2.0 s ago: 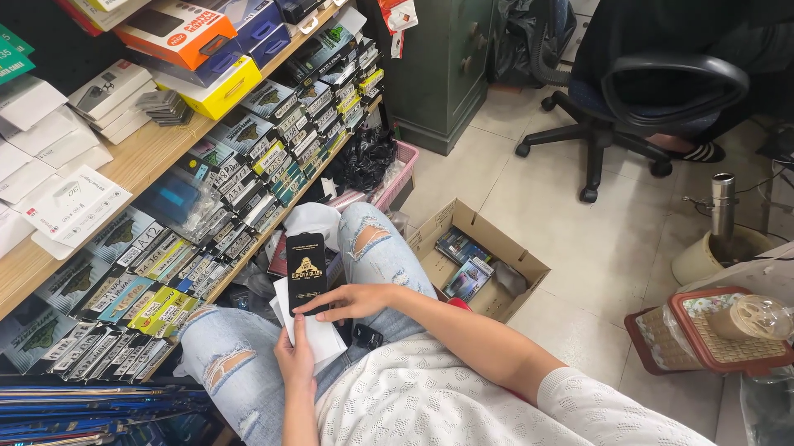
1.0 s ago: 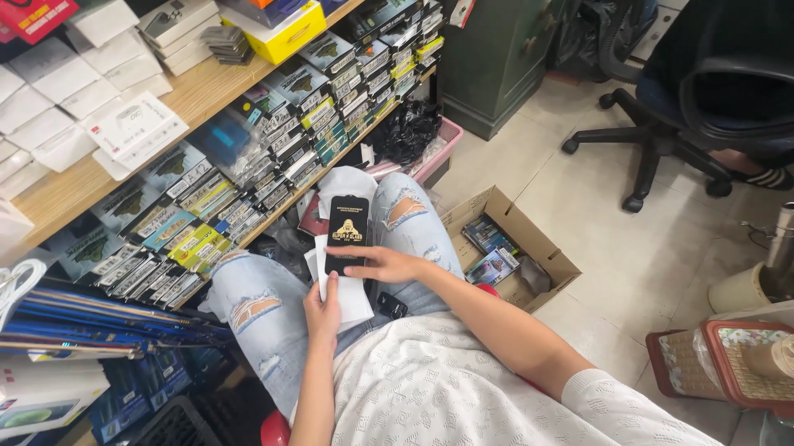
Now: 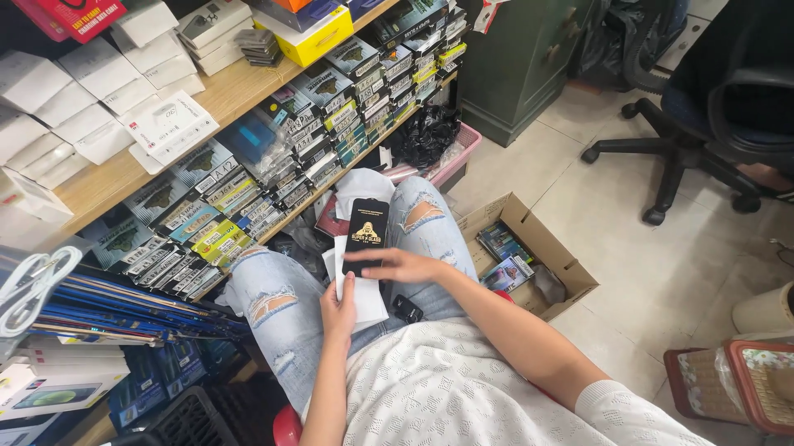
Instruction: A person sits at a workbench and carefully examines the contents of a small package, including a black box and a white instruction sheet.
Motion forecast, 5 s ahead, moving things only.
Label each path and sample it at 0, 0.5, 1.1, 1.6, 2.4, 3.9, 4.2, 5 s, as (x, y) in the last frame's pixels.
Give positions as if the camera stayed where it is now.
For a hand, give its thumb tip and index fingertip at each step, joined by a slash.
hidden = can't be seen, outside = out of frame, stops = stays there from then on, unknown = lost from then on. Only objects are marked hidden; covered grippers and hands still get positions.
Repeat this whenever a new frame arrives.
right hand: (362, 271)/(345, 257) (375, 229)/(366, 208) (359, 284)/(342, 269) (376, 225)/(373, 194) (371, 237)/(361, 214) (376, 226)/(372, 193) (366, 256)/(351, 226) (378, 226)/(370, 202)

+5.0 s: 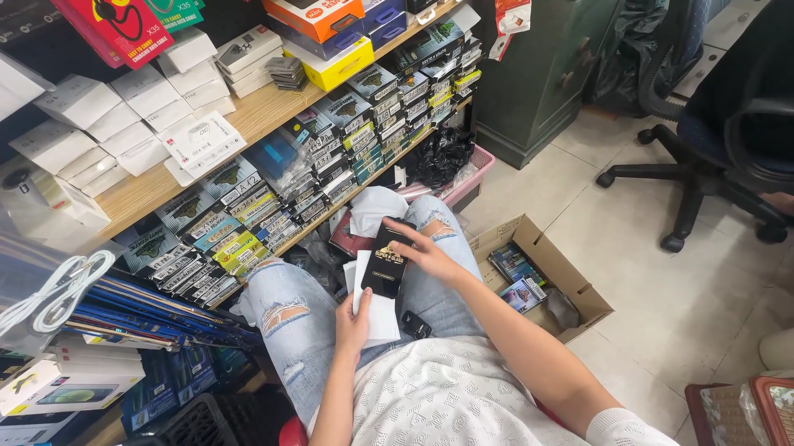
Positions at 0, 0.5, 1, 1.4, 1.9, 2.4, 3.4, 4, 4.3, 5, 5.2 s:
black screen protector with gold logo: (390, 258) (382, 255) (382, 252) (380, 248) (383, 236) (394, 214) (379, 238) (382, 245) (374, 249) hidden hidden
white paper sleeve: (377, 310) (375, 309) (375, 310) (367, 296) (371, 290) (379, 301) (380, 304) (383, 307) (377, 307) (375, 298) (376, 299)
stack of white paper sleeves: (359, 295) (356, 294) (354, 292) (368, 308) (355, 288) (356, 280) (355, 280) (358, 279) (353, 282) stops
left hand: (373, 288)/(378, 306) (368, 286)/(374, 302) (367, 286)/(376, 297) (363, 284)/(368, 289) (360, 277)/(370, 277) (365, 279)/(375, 282) (367, 276)/(375, 277) (372, 281)/(376, 283) (366, 279)/(370, 279) stops
right hand: (391, 244)/(384, 220) (379, 272)/(365, 248) (375, 292)/(358, 281) (393, 237)/(403, 207) (395, 247)/(395, 246) (398, 227)/(400, 221) (389, 248)/(382, 238) (395, 243)/(393, 212) (385, 257)/(380, 220) (386, 264)/(377, 248) (383, 267)/(374, 258)

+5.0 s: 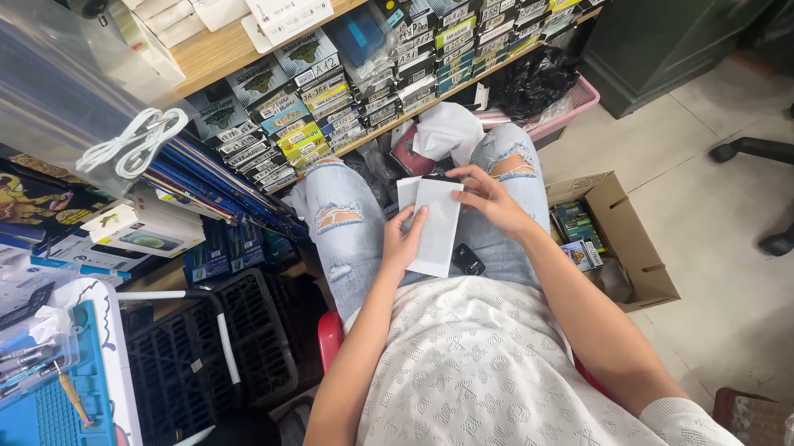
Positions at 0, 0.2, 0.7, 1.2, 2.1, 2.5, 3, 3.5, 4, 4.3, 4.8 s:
white paper sleeve: (434, 227) (435, 228) (505, 160) (619, 236) hidden hidden hidden hidden hidden hidden hidden
stack of white paper sleeves: (411, 206) (410, 205) (426, 222) (430, 221) (434, 221) (433, 223) (432, 224) (430, 223) (421, 226) (421, 220) (404, 204)
left hand: (431, 206)/(434, 209) (429, 206)/(431, 209) (417, 206)/(435, 209) (423, 207)/(438, 209) (429, 208)/(443, 211) (427, 209)/(442, 210) (425, 208)/(441, 211) (424, 210)/(440, 212) (416, 210)/(431, 210) (416, 214)/(427, 201) (429, 211)/(417, 191)
right hand: (454, 195)/(448, 174) (451, 197)/(443, 186) (535, 152)/(543, 133) (637, 238)/(639, 230) (548, 287)/(551, 284) (551, 295)/(549, 286) (546, 289)/(546, 273) (540, 283)/(536, 277) (549, 276)/(546, 275) (602, 232)/(606, 239) (440, 177)/(441, 164)

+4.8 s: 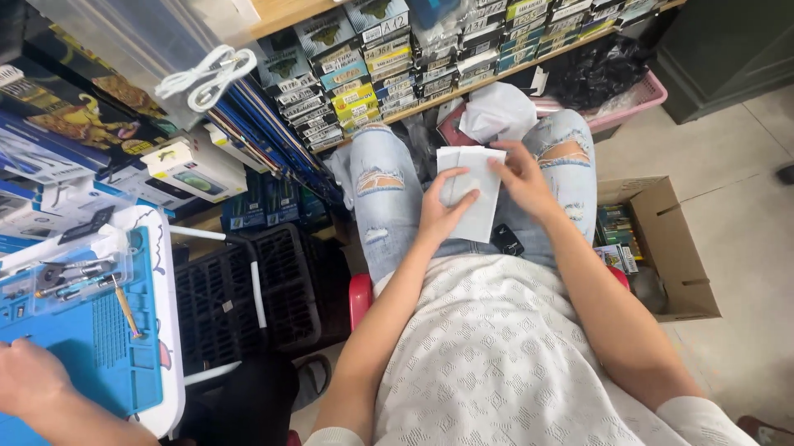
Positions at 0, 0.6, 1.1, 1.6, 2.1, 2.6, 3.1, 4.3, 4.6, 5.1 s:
stack of white paper sleeves: (452, 176) (463, 182) (467, 179) (456, 188) (462, 198) (460, 199) (451, 192) (463, 200) stops
black screen protector with gold logo: hidden hidden (519, 147) (558, 127) (506, 155) (500, 154) (487, 142) (502, 156) stops
left hand: (476, 187)/(466, 165) (487, 191)/(481, 186) (491, 192)/(484, 203) (469, 183)/(473, 189) (470, 183)/(473, 197) (469, 184)/(469, 196) (462, 176)/(464, 191) (471, 187)/(471, 198) stops
right hand: (492, 153)/(495, 140) (517, 144)/(509, 150) (529, 138)/(526, 142) (581, 122)/(568, 117) (525, 138)/(521, 133) (518, 141)/(528, 114) (481, 179)/(464, 173) (520, 139)/(521, 113) (481, 179)/(471, 151) (507, 152)/(502, 127)

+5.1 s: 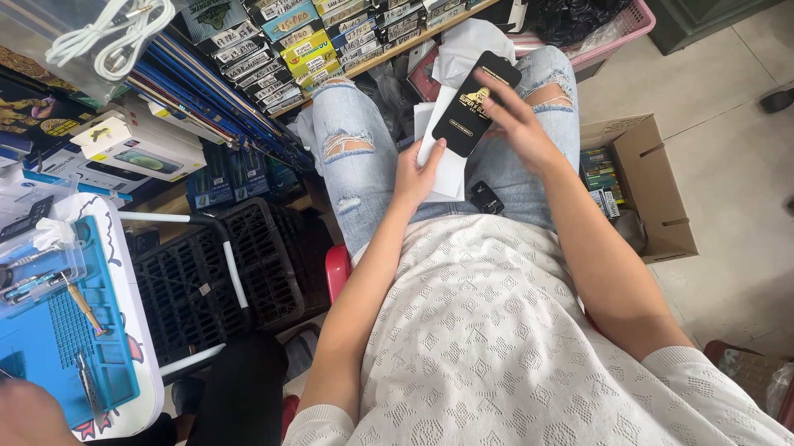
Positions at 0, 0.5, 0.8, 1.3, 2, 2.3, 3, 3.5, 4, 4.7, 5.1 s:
stack of white paper sleeves: (435, 159) (423, 153) (419, 151) (435, 160) (430, 155) (436, 161) (436, 159) (438, 160) (436, 161) (436, 137) (433, 135)
white paper sleeve: (444, 151) (434, 148) (432, 146) (443, 155) (440, 150) (445, 156) (445, 152) (445, 154) (445, 167) (451, 168) (452, 168)
black screen protector with gold logo: (476, 104) (456, 96) (451, 89) (472, 103) (466, 97) (475, 105) (478, 104) (478, 104) (470, 120) (501, 80) (487, 92)
left hand: (443, 142)/(447, 151) (435, 133)/(440, 148) (430, 131)/(436, 145) (444, 139)/(445, 154) (437, 138)/(443, 143) (444, 143)/(448, 152) (446, 141)/(446, 157) (449, 139)/(450, 156) (434, 133)/(441, 132) (447, 144)/(455, 153) (447, 143)/(457, 139)
right hand: (484, 103)/(477, 74) (452, 143)/(438, 117) (455, 158)/(439, 144) (496, 95)/(507, 52) (475, 119)/(459, 95) (496, 90)/(503, 52) (471, 113)/(457, 97) (488, 99)/(505, 61) (470, 108)/(470, 95) (512, 80)/(517, 85) (496, 91)/(494, 83)

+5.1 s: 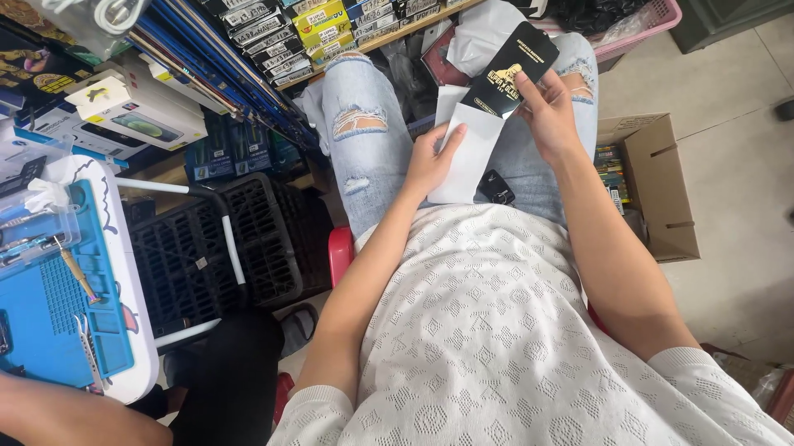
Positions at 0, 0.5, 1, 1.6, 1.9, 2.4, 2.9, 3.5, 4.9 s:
stack of white paper sleeves: (448, 118) (451, 116) (448, 113) (446, 112) (447, 113) (442, 114) (440, 113) (445, 111) (476, 142)
black screen protector with gold logo: (509, 76) (502, 80) (497, 82) (493, 83) (491, 85) (479, 88) (472, 91) hidden hidden
left hand: (463, 127)/(472, 124) (465, 127)/(474, 124) (464, 128)/(473, 123) (463, 127)/(471, 124) (463, 127)/(472, 123) (459, 124)/(467, 119) (459, 123)/(466, 118) (456, 119)/(458, 118) (482, 131)/(493, 131)
right hand: (518, 75)/(516, 67) (509, 81)/(507, 74) (497, 90)/(519, 52) (497, 92)/(510, 58) (499, 91)/(505, 63) (499, 90)/(489, 83) (493, 94)/(483, 89) (478, 112)/(480, 96) (614, 228)/(615, 230)

